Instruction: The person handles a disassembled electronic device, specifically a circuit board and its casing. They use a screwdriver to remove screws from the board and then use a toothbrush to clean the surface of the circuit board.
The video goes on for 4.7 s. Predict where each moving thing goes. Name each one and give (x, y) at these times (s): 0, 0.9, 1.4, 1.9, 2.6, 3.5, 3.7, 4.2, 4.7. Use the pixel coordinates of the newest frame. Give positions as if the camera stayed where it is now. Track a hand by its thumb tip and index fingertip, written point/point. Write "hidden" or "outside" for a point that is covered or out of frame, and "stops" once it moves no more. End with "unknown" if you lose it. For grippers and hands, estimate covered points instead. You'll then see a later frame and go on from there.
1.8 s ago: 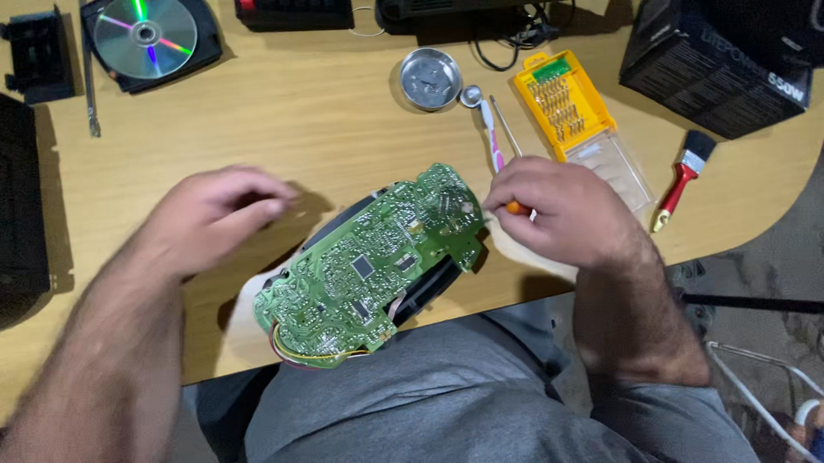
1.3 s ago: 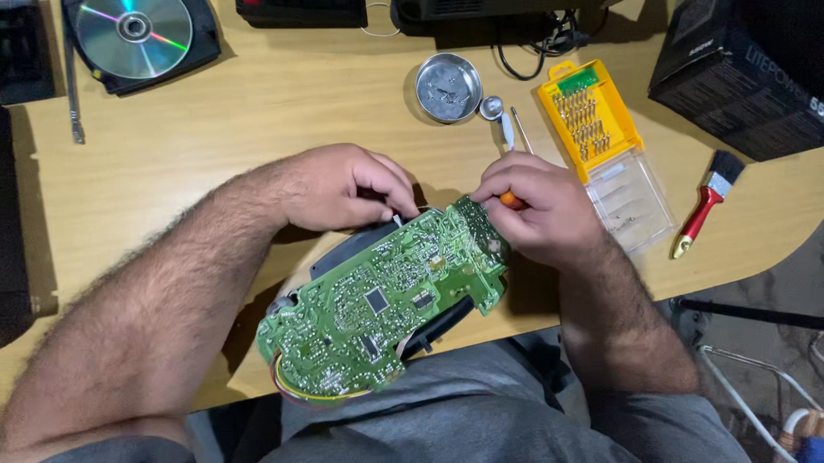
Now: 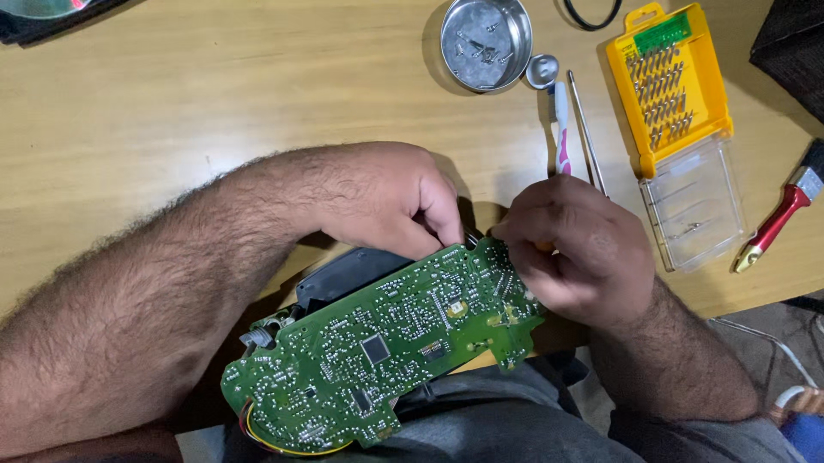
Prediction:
orange and red bit screwdriver: (545, 247) (578, 239) hidden hidden hidden hidden hidden hidden (574, 245)
left hand: (441, 261)/(450, 268) (443, 263)/(436, 254) (443, 259)/(440, 259) (439, 255)/(446, 251) (450, 260)/(431, 258) (324, 358)/(345, 309) (323, 350)/(335, 318) stops
right hand: (507, 232)/(499, 230) (521, 221)/(526, 217) (471, 274)/(469, 272) (467, 275)/(456, 269) (461, 263)/(471, 268) (461, 279)/(474, 263) (453, 280)/(473, 263) (452, 274)/(473, 260) (550, 258)/(514, 224)

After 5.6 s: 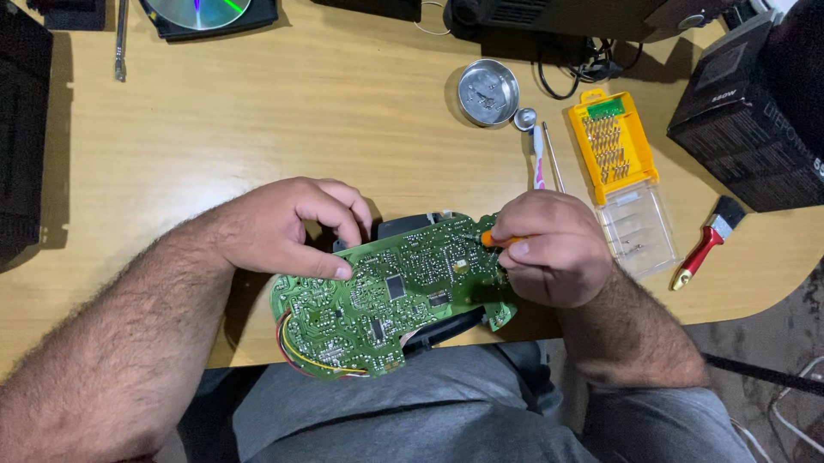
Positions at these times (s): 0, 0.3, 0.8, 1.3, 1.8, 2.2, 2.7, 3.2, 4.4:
left hand: (354, 276)/(353, 260) (355, 277)/(354, 261) (356, 276)/(354, 260) (354, 277)/(355, 259) (352, 276)/(349, 256) (353, 277)/(350, 258) (353, 280)/(352, 262) (351, 284)/(351, 261) (349, 284)/(394, 238)
right hand: (502, 260)/(511, 251) (498, 262)/(506, 257) (500, 264)/(502, 261) (490, 260)/(500, 258) (496, 249)/(504, 229) (491, 259)/(504, 238) (511, 252)/(531, 229) (491, 258)/(511, 242) (489, 256)/(518, 239)

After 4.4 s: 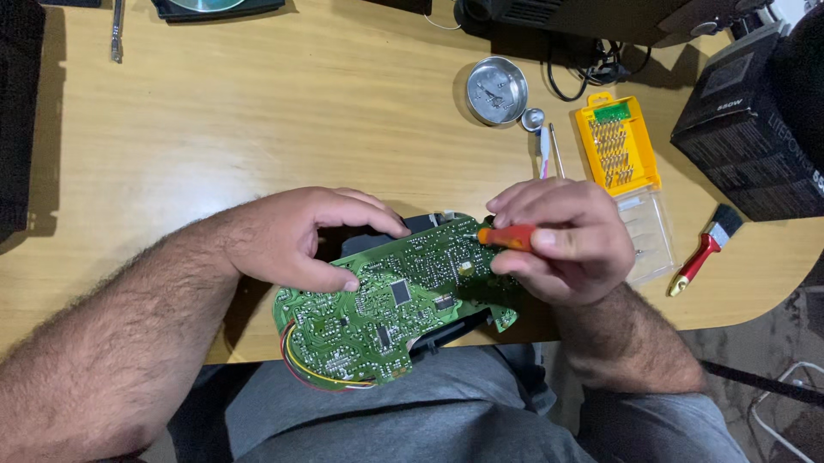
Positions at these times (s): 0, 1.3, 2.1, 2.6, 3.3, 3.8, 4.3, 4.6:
orange and red bit screwdriver: (509, 237) (511, 239) (500, 240) (507, 237) (503, 242) (506, 237) (505, 238) (492, 245)
left hand: (353, 284)/(400, 238) (355, 291)/(399, 241) (355, 294)/(398, 243) (375, 288)/(402, 249) (382, 307)/(406, 262) (378, 309)/(408, 259) (370, 305)/(401, 254) (367, 311)/(410, 254)
right hand: (499, 260)/(531, 244) (514, 267)/(529, 241) (487, 261)/(508, 241) (495, 259)/(524, 240) (500, 262)/(521, 243) (496, 255)/(525, 234) (493, 257)/(526, 236) (466, 252)/(513, 239)

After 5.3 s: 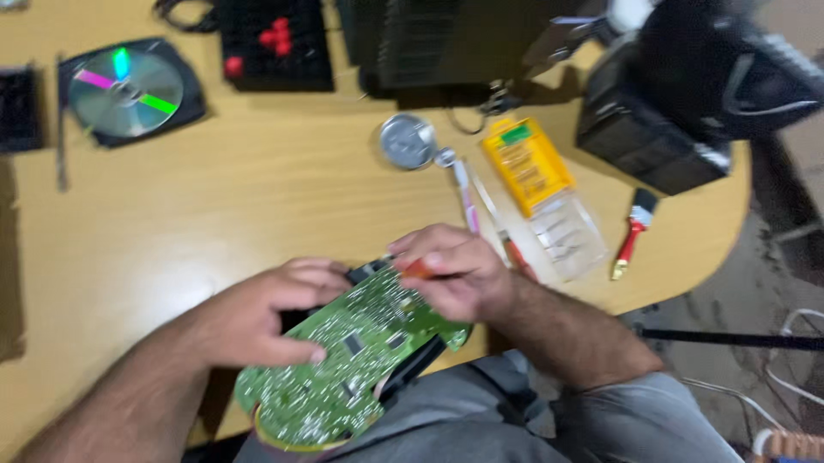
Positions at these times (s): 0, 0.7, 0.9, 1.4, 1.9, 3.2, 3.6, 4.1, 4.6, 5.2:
green circuit board on black casing: (353, 349) (345, 348) (344, 348) (355, 332) (358, 333) (331, 298) stops
orange and red bit screwdriver: (417, 270) (415, 267) (416, 266) (578, 202) (663, 233) (603, 162) (510, 161) (491, 166) (476, 190) (464, 211)
left hand: (327, 353)/(355, 305) (320, 357)/(356, 305) (321, 355)/(352, 303) (313, 314)/(342, 278) (299, 326)/(319, 306) (303, 219)/(326, 144) (393, 243)/(409, 165) (401, 231)/(405, 206) (401, 231)/(387, 227) (397, 236)/(375, 231)
right hand: (405, 285)/(424, 259) (400, 279)/(427, 257) (402, 284)/(424, 250) (567, 178)/(623, 195) (662, 230)/(694, 227) (600, 162)/(678, 136) (505, 168)/(606, 117) (480, 176)/(577, 125) (465, 210)/(555, 144) (433, 235)/(524, 177)

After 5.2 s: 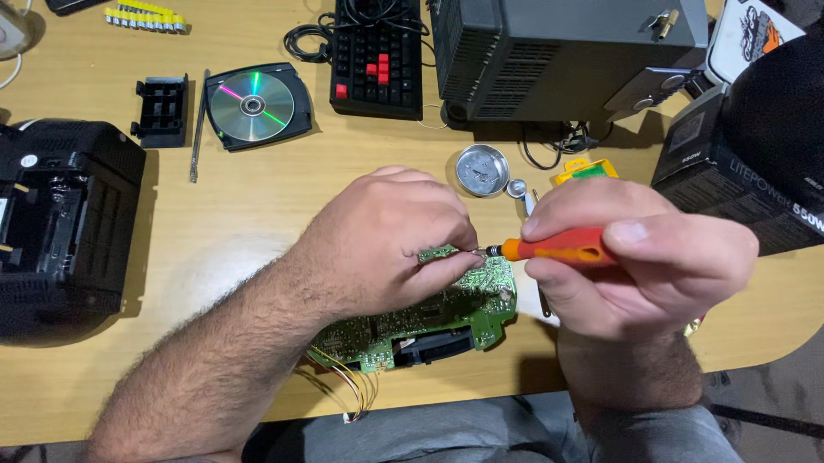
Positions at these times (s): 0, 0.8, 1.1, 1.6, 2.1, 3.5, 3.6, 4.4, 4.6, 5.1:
green circuit board on black casing: (403, 315) (403, 315) (403, 315) (438, 304) (432, 293) stops
orange and red bit screwdriver: (564, 247) (565, 250) (598, 242) (540, 284) (526, 311) (492, 322) (491, 319) (508, 321) stops
left hand: (480, 261)/(461, 254) (481, 271)/(486, 200) (430, 329)/(459, 217) (415, 352)/(435, 266) (402, 327)/(447, 250) (408, 331)/(449, 246) (408, 325)/(450, 246) (406, 319)/(447, 247) stops
right hand: (527, 264)/(630, 224) (514, 255)/(635, 229) (577, 252)/(671, 215) (531, 292)/(565, 277) (515, 330)/(543, 310) (498, 358)/(497, 327) (509, 332)/(503, 326) (517, 349)/(525, 329) (508, 365)/(534, 337) (548, 352)/(513, 321)

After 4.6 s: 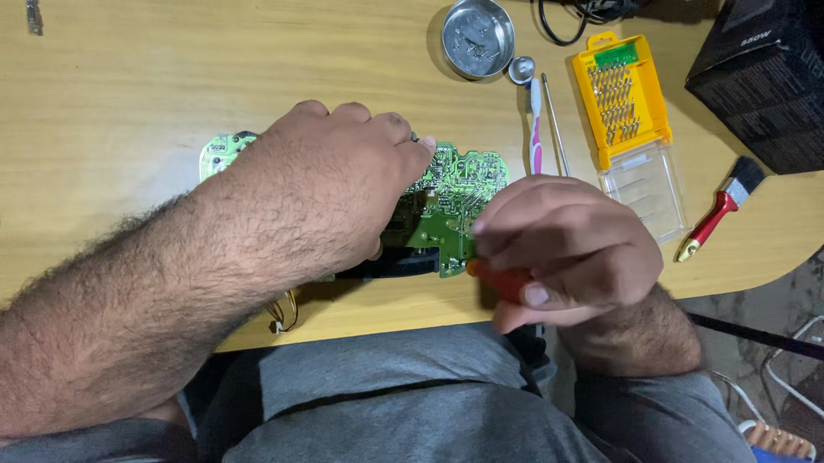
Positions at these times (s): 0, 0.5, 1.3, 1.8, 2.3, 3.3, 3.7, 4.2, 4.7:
orange and red bit screwdriver: (502, 278) (501, 271) (497, 281) (499, 271) (496, 277) (493, 269) (488, 264) (482, 273) (485, 275)
right hand: (491, 323)/(531, 290) (550, 317)/(503, 264) (495, 312)/(511, 296) (507, 350)/(502, 257) (471, 326)/(519, 295) (461, 308)/(515, 279) (466, 312)/(504, 265) (477, 288)/(483, 284) (475, 287)/(498, 288)

